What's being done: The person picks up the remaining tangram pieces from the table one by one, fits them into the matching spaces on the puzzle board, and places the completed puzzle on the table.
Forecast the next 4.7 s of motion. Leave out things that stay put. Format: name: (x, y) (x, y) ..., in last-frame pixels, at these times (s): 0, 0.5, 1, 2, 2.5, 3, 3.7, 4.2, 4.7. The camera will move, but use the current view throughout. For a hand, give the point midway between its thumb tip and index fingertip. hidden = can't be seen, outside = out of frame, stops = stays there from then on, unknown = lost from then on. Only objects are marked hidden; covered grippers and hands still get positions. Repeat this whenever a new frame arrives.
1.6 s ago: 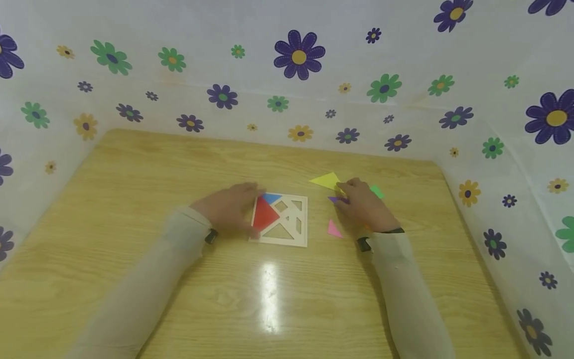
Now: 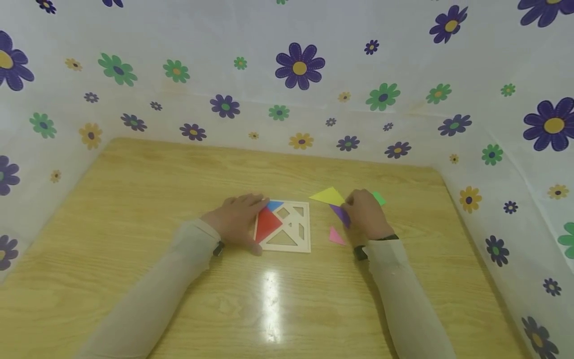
yellow triangle tangram piece: (329, 195) (323, 195) (322, 192) (329, 183) (325, 184) (331, 180) (327, 184) (324, 188) (324, 190)
right hand: (345, 209) (333, 192) (330, 194) (338, 187) (333, 190) (340, 185) (335, 187) (334, 190) (333, 191)

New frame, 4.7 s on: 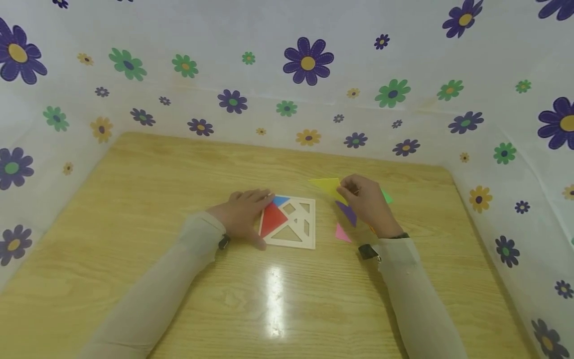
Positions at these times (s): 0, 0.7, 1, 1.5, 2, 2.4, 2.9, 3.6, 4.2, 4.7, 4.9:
yellow triangle tangram piece: (330, 187) (322, 191) (308, 204) (294, 224) (295, 227) (292, 229) (289, 232) stops
right hand: (339, 188) (331, 193) (318, 203) (305, 220) (306, 222) (303, 224) stops

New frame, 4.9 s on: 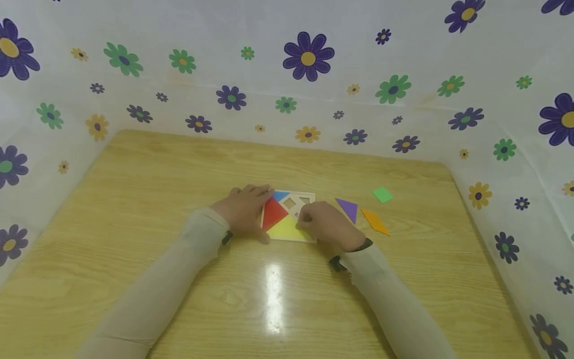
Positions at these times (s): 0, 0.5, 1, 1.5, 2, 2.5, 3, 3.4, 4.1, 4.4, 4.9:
orange parallelogram tangram piece: (375, 221) (375, 221) (375, 221) (375, 221) (375, 221) (376, 222) (376, 221) (371, 210) (367, 209) (367, 207) (366, 194)
right hand: (301, 225) (340, 195) (365, 193) (377, 197) (381, 211) (374, 220) (373, 222) (371, 214) (368, 215) (369, 211) (367, 193)

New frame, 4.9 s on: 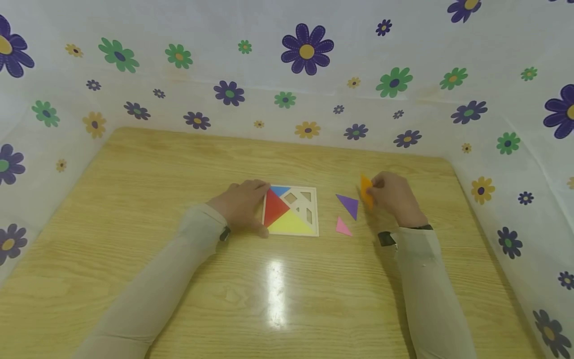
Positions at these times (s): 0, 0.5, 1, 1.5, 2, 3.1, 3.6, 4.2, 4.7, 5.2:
orange parallelogram tangram piece: (367, 190) (357, 190) (354, 190) (353, 191) (347, 191) (307, 206) (306, 211) (309, 213) stops
right hand: (368, 189) (359, 187) (357, 188) (356, 188) (351, 188) (311, 202) (310, 209) stops

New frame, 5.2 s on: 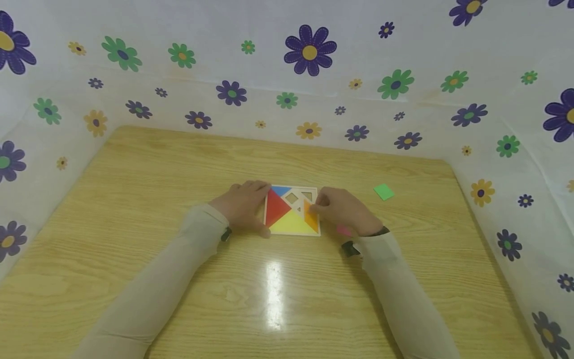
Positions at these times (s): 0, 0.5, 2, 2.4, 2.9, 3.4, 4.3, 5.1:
green square tangram piece: (384, 191) (384, 191) (380, 189) (379, 190) (378, 190) (376, 193) (358, 193) (350, 195)
right hand: (315, 208) (364, 186) (386, 197) (382, 195) (382, 196) (379, 204) (359, 189) (353, 191)

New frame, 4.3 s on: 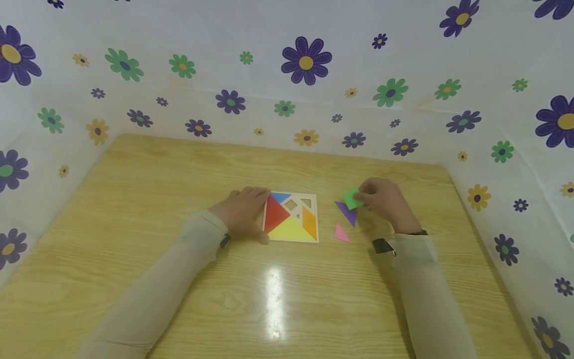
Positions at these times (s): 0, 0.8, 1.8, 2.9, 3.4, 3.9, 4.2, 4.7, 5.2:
green square tangram piece: (353, 199) (345, 201) (342, 202) (294, 202) stops
right hand: (356, 195) (351, 198) (346, 198) (299, 197) (297, 200) (297, 200) (297, 200) (294, 199) (317, 183)

